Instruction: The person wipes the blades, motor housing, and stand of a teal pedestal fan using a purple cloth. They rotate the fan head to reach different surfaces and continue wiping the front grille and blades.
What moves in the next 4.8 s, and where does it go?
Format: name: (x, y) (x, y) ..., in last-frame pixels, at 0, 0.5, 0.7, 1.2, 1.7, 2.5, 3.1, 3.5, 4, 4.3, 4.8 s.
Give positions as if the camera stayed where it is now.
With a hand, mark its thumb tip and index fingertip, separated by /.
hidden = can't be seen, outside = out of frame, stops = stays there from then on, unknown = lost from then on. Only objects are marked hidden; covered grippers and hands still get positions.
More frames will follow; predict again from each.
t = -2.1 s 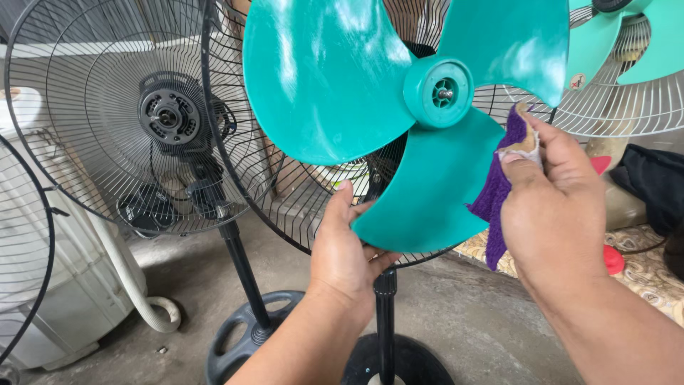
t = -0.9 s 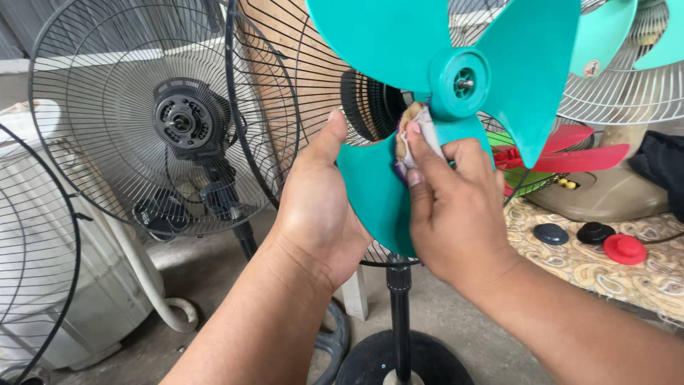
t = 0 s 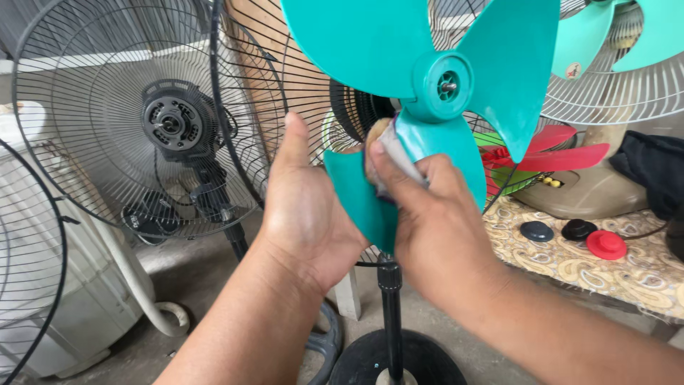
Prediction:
purple and white cloth: (392, 153) (356, 155) (352, 158) (350, 143) (348, 134) (361, 169) (349, 145) (369, 133) (433, 139) (439, 140) (458, 164)
teal-bladed black pedestal fan: (430, 98) (445, 105) (438, 96) (444, 97) (439, 96) (438, 91) (439, 90) (435, 93) stops
left hand: (291, 112)/(409, 129) (279, 117)/(371, 127) (271, 107)/(376, 114) (263, 83)/(368, 103) (266, 76)/(370, 94) (266, 85)/(377, 107) (265, 83)/(361, 103) (268, 78)/(399, 95) (349, 120)/(387, 134) (334, 119)/(373, 129) (308, 162)/(352, 177)
right hand: (410, 211)/(365, 155) (382, 214)/(329, 158) (381, 218)/(328, 162) (384, 207)/(328, 143) (371, 201)/(322, 135) (383, 229)/(332, 161) (383, 211)/(335, 151) (395, 194)/(350, 135) (445, 186)/(409, 134) (456, 173)/(421, 128) (460, 185)/(448, 139)

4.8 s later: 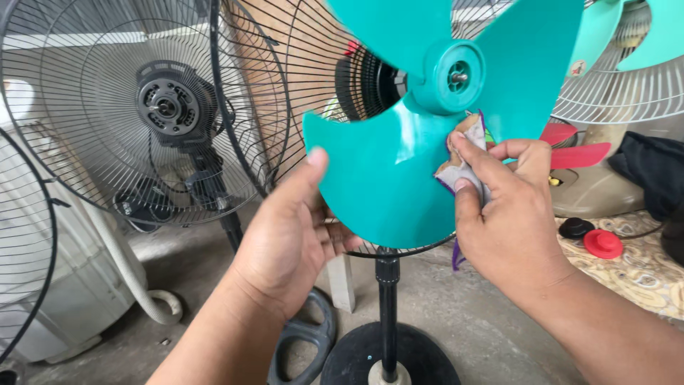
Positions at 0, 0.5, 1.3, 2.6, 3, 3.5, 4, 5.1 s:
purple and white cloth: (463, 166) (375, 159) (314, 43) (342, 175) (353, 183) (368, 182) (352, 198) (422, 134)
teal-bladed black pedestal fan: (438, 92) (447, 89) (461, 103) (432, 86) (451, 88) (439, 84) (430, 85) (436, 99)
left hand: (310, 159)/(354, 176) (240, 108)/(371, 102) (209, 75)/(391, 78) (245, 62)/(321, 57) (271, 61)/(308, 106) (262, 77)/(296, 118) (260, 90)/(320, 131) (328, 180)/(395, 173)
right hand: (464, 188)/(454, 140) (368, 235)/(367, 160) (315, 78)/outside (347, 227)/(303, 178) (374, 221)/(314, 184) (386, 213)/(324, 179) (370, 233)/(315, 196) (432, 168)/(408, 118)

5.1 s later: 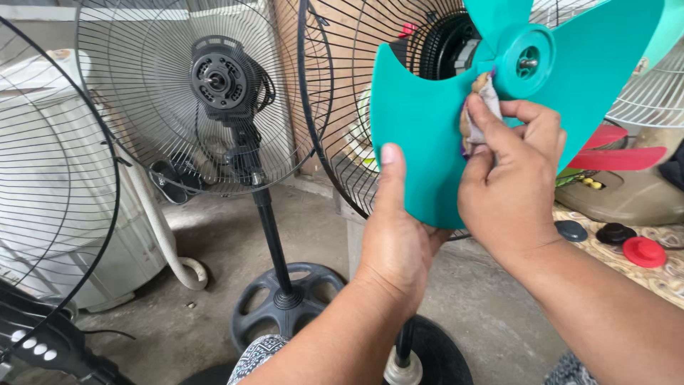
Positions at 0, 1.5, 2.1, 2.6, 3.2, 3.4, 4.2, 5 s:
purple and white cloth: (480, 112) (458, 195) (432, 187) (494, 105) (418, 151) (439, 118) outside (485, 40)
teal-bladed black pedestal fan: (502, 75) (512, 74) (511, 77) (503, 72) (498, 74) (500, 78) (503, 63) (479, 74)
left hand: (383, 149)/(445, 151) (387, 108)/(424, 160) (379, 106)/(411, 157) (385, 96)/(399, 138) (380, 101)/(399, 153) (383, 102)/(399, 153) (396, 103)/(318, 47) (473, 117)/(440, 98)
right hand: (485, 148)/(468, 94) (469, 221)/(451, 196) (461, 217)/(431, 197) (509, 138)/(485, 115) (448, 194)/(409, 161) (464, 156)/(428, 130) (646, 3)/(626, 4) (505, 88)/(471, 47)

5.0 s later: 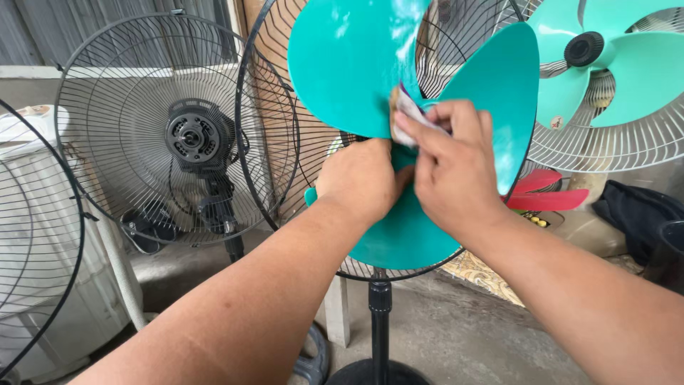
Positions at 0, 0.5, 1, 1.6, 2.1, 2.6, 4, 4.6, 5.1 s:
purple and white cloth: (409, 115) (440, 115) (443, 112) (428, 153) (421, 132) (450, 123) (492, 209) (474, 209) (477, 152)
teal-bladed black pedestal fan: (411, 139) (422, 136) (420, 139) (423, 132) (406, 135) (421, 132) (424, 134) (418, 139) (407, 127)
left hand: (410, 174)/(384, 158) (425, 168)/(396, 151) (422, 165)/(395, 151) (414, 169)/(389, 164) (421, 162)/(395, 148) (425, 163)/(397, 154) (186, 122)/(201, 134) (362, 215)/(366, 212) (373, 226)/(354, 219)
right hand: (430, 151)/(398, 122) (461, 143)/(429, 115) (459, 141)/(439, 128) (424, 172)/(429, 148) (427, 151)/(416, 135) (458, 139)/(452, 118) (492, 172)/(484, 154) (474, 164)/(457, 162) (474, 103)/(461, 98)

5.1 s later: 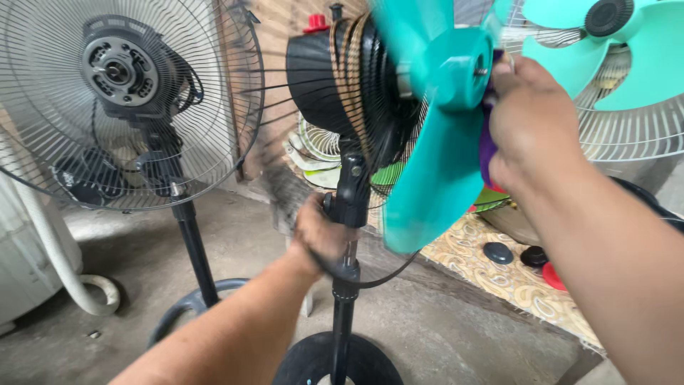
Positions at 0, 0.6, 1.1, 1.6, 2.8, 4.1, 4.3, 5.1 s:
purple and white cloth: (489, 134) (462, 121) hidden hidden (375, 4) (328, 61) (301, 64) (425, 77)
teal-bladed black pedestal fan: (411, 91) (398, 97) (404, 101) (376, 106) (364, 111) (363, 125) (357, 120) (375, 109)
left hand: (353, 211)/(331, 200) (368, 223)/(347, 206) (381, 193)/(372, 192) (400, 189)/(378, 175) (401, 190)/(379, 179) (393, 188)/(392, 185) (391, 184)/(394, 172) (291, 69)/(341, 90)
right hand: (497, 68)/(481, 60) (497, 3)/outside unknown

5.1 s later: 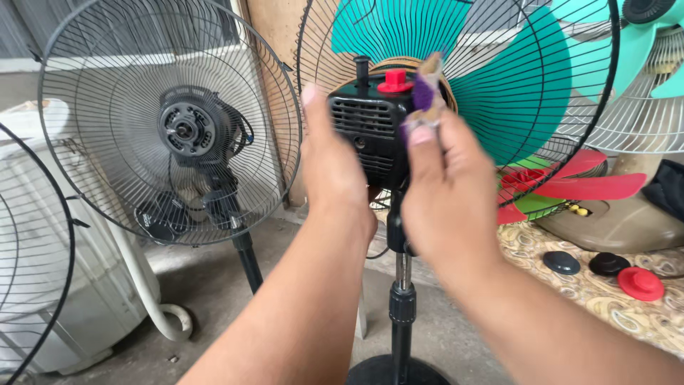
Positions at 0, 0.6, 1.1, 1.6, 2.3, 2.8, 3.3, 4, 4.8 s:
purple and white cloth: (425, 96) (405, 99) (388, 110) (377, 95) (378, 218) (326, 111) (307, 132) (336, 118) (290, 105)
teal-bladed black pedestal fan: (385, 128) (374, 125) (377, 128) (375, 137) (376, 126) (408, 104) (391, 109) (402, 107) (383, 110)
left hand: (308, 102)/(355, 113) (357, 73)/(320, 113) (346, 71)/(321, 100) (348, 79)/(337, 120) (324, 144)/(326, 166) (427, 142)/(337, 101) (400, 132)/(311, 110) (433, 141)/(338, 105) (391, 103)/(301, 83)
right hand: (417, 131)/(399, 129) (401, 130)/(388, 93) (380, 124)/(378, 86) (379, 129)/(367, 99) (429, 144)/(401, 126) (377, 32)/(370, 63) (380, 45)/(365, 66) (387, 46)/(370, 63) (381, 54)/(365, 70)

